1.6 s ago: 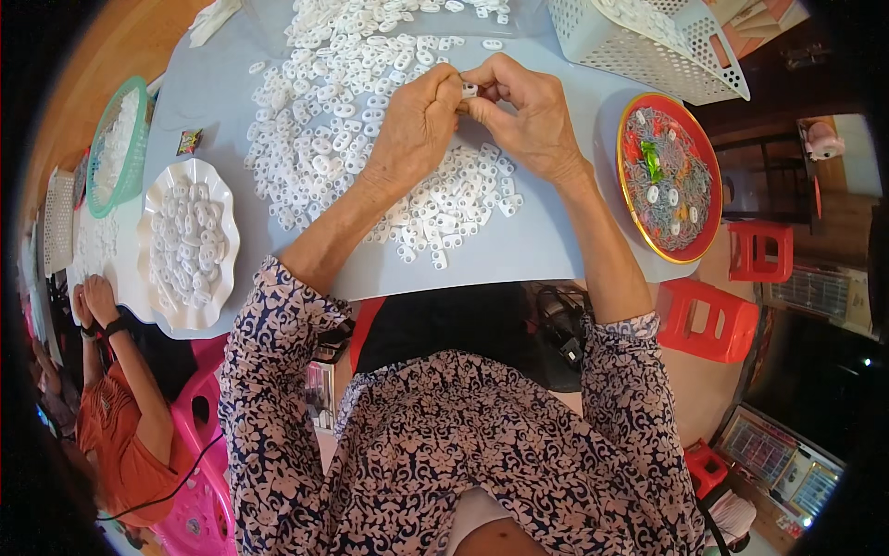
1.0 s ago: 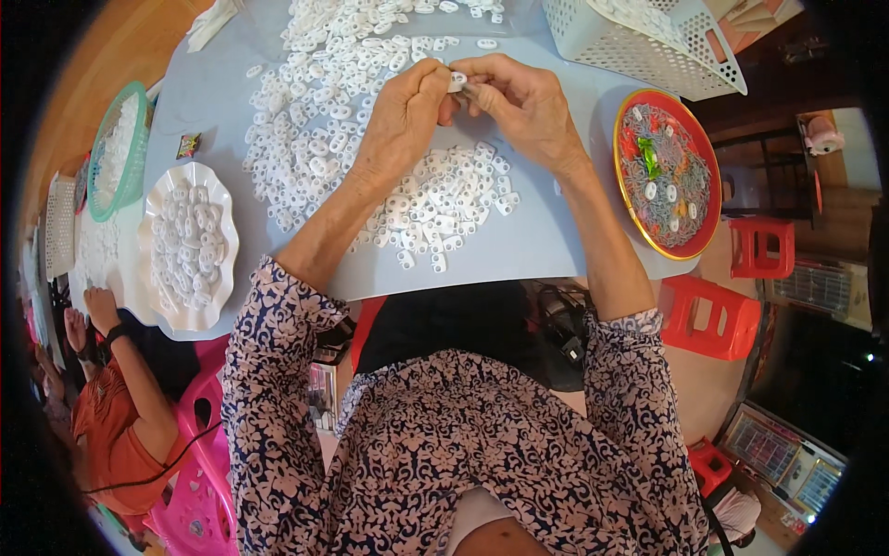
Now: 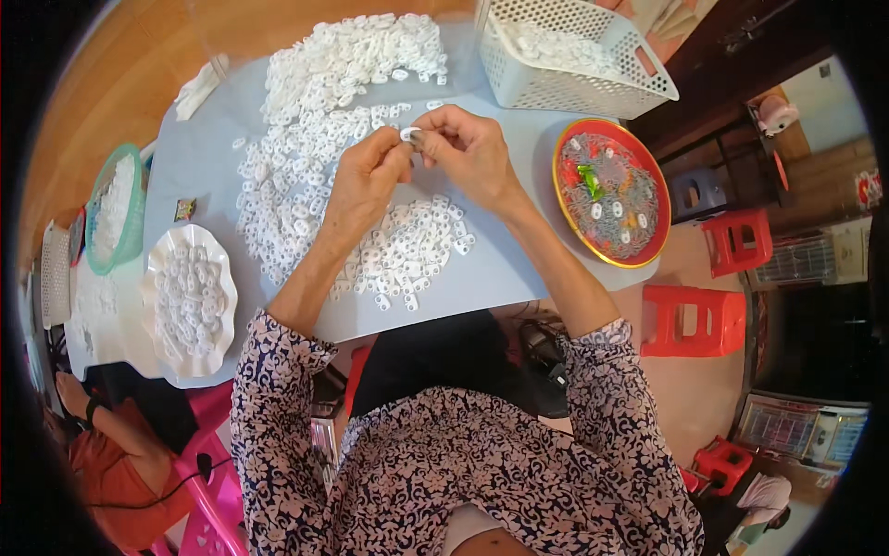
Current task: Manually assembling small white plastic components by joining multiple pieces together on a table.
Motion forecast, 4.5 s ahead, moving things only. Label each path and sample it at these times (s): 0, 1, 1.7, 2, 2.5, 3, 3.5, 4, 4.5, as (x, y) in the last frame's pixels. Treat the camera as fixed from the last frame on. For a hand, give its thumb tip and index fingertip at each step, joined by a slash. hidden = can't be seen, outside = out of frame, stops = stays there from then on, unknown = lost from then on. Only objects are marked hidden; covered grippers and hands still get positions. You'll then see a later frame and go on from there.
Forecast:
small white plastic insert with hole: hidden hidden (388, 121) (397, 117) (457, 94) (435, 115) (409, 129) (405, 137) (402, 147)
white oval plastic shell: hidden hidden hidden hidden (446, 136) (406, 127) (394, 136) (393, 127) (403, 135)
left hand: (407, 148)/(407, 163) (363, 116)/(375, 136) (361, 116)/(373, 132) (376, 128)/(384, 137) (433, 134)/(433, 129) (399, 131)/(410, 131) (392, 139)/(400, 132) (386, 132)/(391, 119) (389, 134)/(396, 128)
right hand: (420, 136)/(417, 135) (438, 118)/(437, 112) (397, 122)/(395, 118) (407, 115)/(402, 117) (462, 97)/(457, 96) (443, 116)/(440, 118) (419, 132)/(414, 129) (418, 136)/(409, 127) (417, 143)/(409, 126)

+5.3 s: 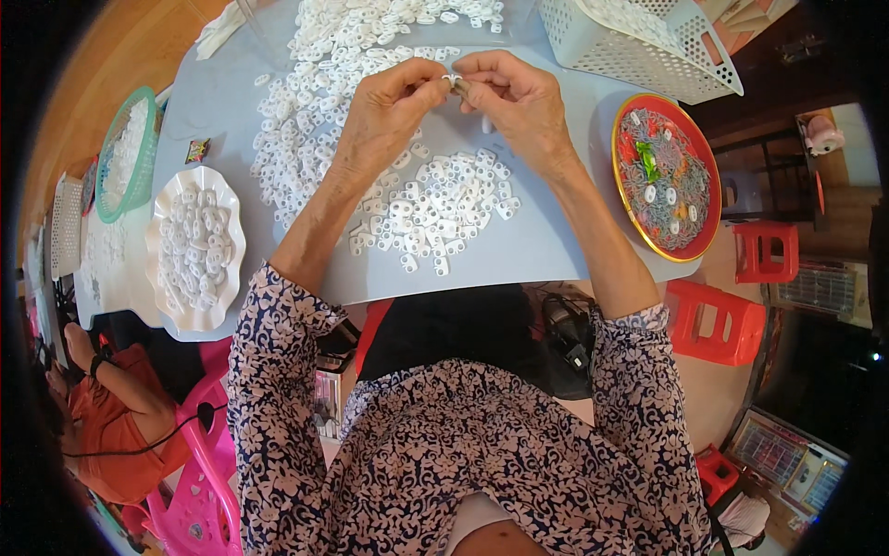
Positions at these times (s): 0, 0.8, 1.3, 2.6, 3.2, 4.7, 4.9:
small white plastic insert with hole: (451, 79) (438, 84) (445, 88) (458, 109) (463, 107) (464, 96) (463, 92)
left hand: (442, 86)/(447, 87) (426, 83)/(437, 88) (436, 88)/(443, 94) (447, 107)/(449, 115) (450, 110)/(453, 116) (459, 100)/(461, 107) (458, 96)/(465, 101)
right hand: (466, 87)/(459, 74) (510, 132)/(506, 126) (496, 123)/(493, 118) (469, 100)/(462, 80) (470, 93)/(468, 100) (469, 84)/(471, 96) (472, 80)/(471, 93)

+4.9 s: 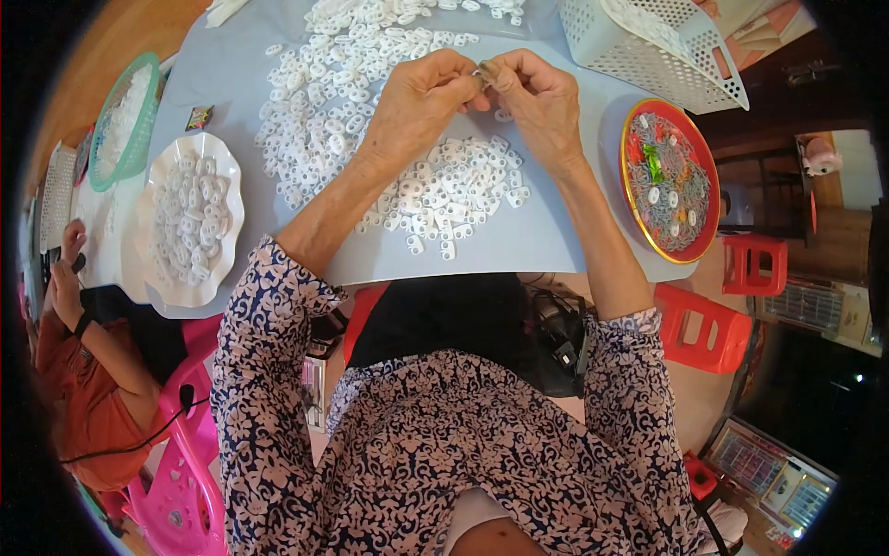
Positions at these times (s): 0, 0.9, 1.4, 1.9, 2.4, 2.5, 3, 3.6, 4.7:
small white plastic insert with hole: (481, 78) (507, 58) (484, 80) (482, 78) (479, 74) (484, 70) (487, 75) hidden hidden
white oval plastic shell: (503, 115) (486, 74) (473, 60) (482, 66) (481, 59) (484, 62) (487, 70) (489, 78) hidden
left hand: (475, 81)/(481, 87) (478, 87)/(467, 95) (463, 58)/(471, 73) (470, 63)/(471, 80) (468, 60)/(468, 87) (467, 59)/(465, 87) (470, 63)/(469, 90) (474, 73)/(475, 103) (397, 18)/(415, 37)
right hand: (490, 67)/(488, 80) (515, 58)/(504, 51) (495, 75)/(489, 54) (494, 77)/(488, 53) (489, 74)/(486, 48) (482, 81)/(482, 51) (479, 87)/(486, 61) (482, 86)/(486, 73) (461, 74)/(454, 64)

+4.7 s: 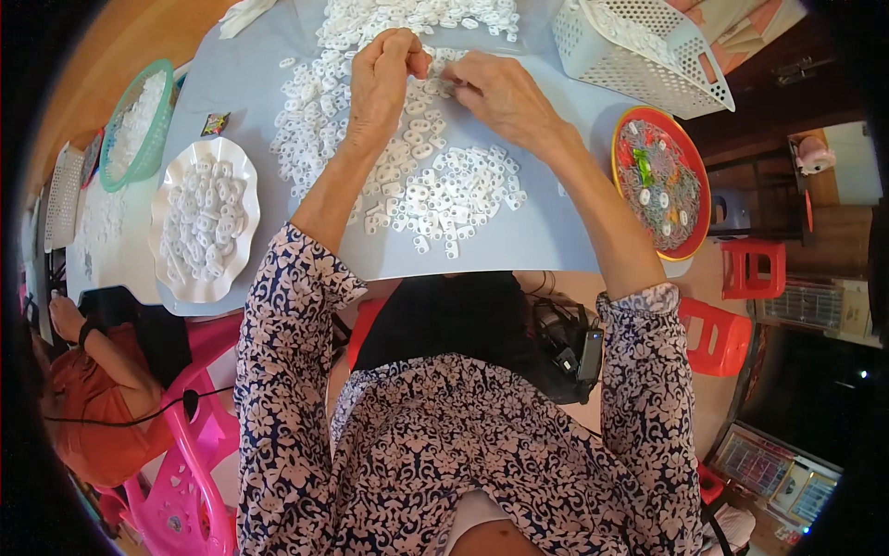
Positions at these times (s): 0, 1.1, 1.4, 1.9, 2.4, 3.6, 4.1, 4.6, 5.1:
small white plastic insert with hole: hidden (455, 81) (464, 76) (466, 76) (472, 78) (477, 86) stops
left hand: (404, 36)/(420, 53) (425, 47)/(435, 64) (449, 66)/(452, 79) (457, 72)/(464, 82) (467, 78)/(472, 85) (471, 85)/(478, 89) (471, 85)/(476, 92) (469, 83)/(474, 89) (464, 86)/(470, 96)
right hand: (462, 89)/(455, 79) (467, 88)/(465, 82) (474, 77)/(471, 85) (475, 79)/(471, 85) (531, 103)/(530, 100) (528, 140)/(528, 138) (526, 133)/(527, 130) (493, 81)/(488, 77) (493, 90)/(486, 73)

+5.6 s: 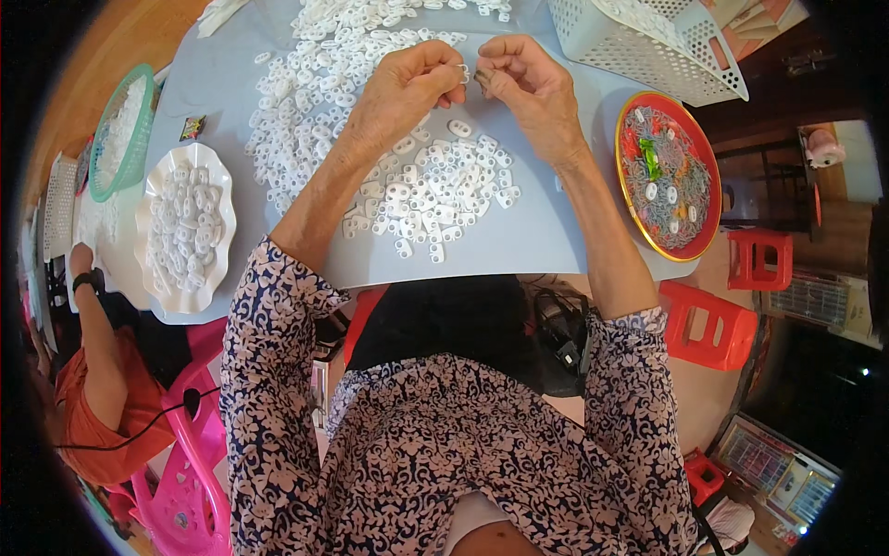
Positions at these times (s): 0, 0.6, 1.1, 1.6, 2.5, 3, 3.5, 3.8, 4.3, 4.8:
small white plastic insert with hole: (465, 72) (468, 73) (473, 73) (475, 78) (480, 79) (477, 69) (484, 67) (482, 69) (490, 60) (470, 79)
white oval plastic shell: (460, 128) (460, 128) (460, 128) (460, 128) (460, 128) (460, 128) (462, 126) (454, 86) (467, 70) (451, 58)
left hand: (456, 71)/(463, 82) (459, 70)/(466, 84) (463, 71)/(469, 84) (467, 80)/(477, 83) (470, 82)/(478, 88) (468, 70)/(482, 80) (460, 132)/(461, 121) (454, 98)/(454, 90) (461, 77)/(470, 72) (445, 59)/(451, 51)
right hand: (487, 75)/(482, 56) (490, 77)/(483, 57) (489, 76)/(482, 56) (489, 68)/(483, 78) (491, 66)/(488, 78) (484, 67)/(481, 70) (488, 67)/(486, 68) (490, 64)/(482, 66) (499, 59)/(487, 60) (477, 77)/(470, 63)

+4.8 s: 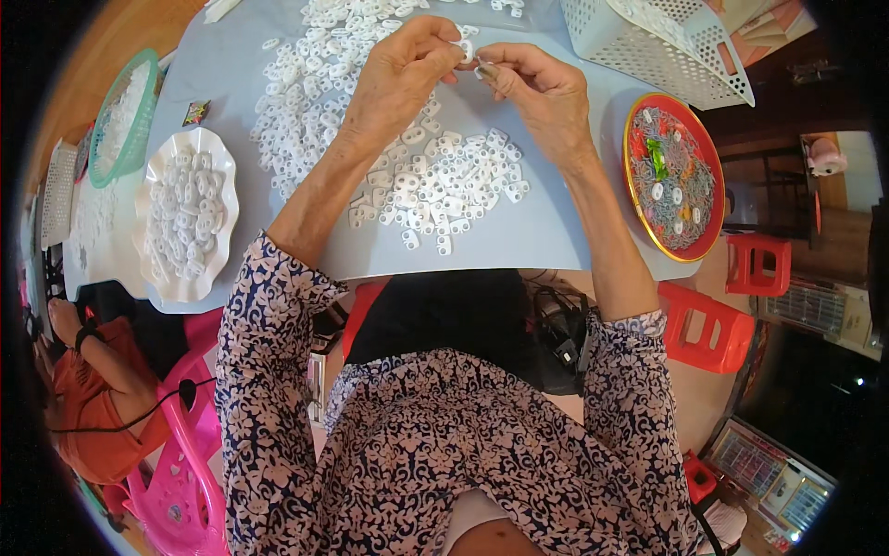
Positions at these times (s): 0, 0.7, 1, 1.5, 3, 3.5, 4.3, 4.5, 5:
white oval plastic shell: (464, 50) (480, 61) (481, 56) (481, 67) hidden hidden hidden hidden hidden
left hand: (457, 51)/(463, 44) (466, 57)/(471, 58) (468, 58)/(471, 79) (468, 59)/(460, 86) (464, 53)/(462, 76) (461, 56)/(459, 79) (431, 56)/(427, 61) (421, 74)/(426, 71) (420, 70)/(422, 66)
right hand: (488, 70)/(481, 56) (487, 75)/(481, 48) (487, 70)/(486, 45) (469, 87)/(474, 61) outside (536, 102)/(537, 96) (496, 75)/(491, 73) (485, 71)/(479, 65) (485, 84)/(474, 65)

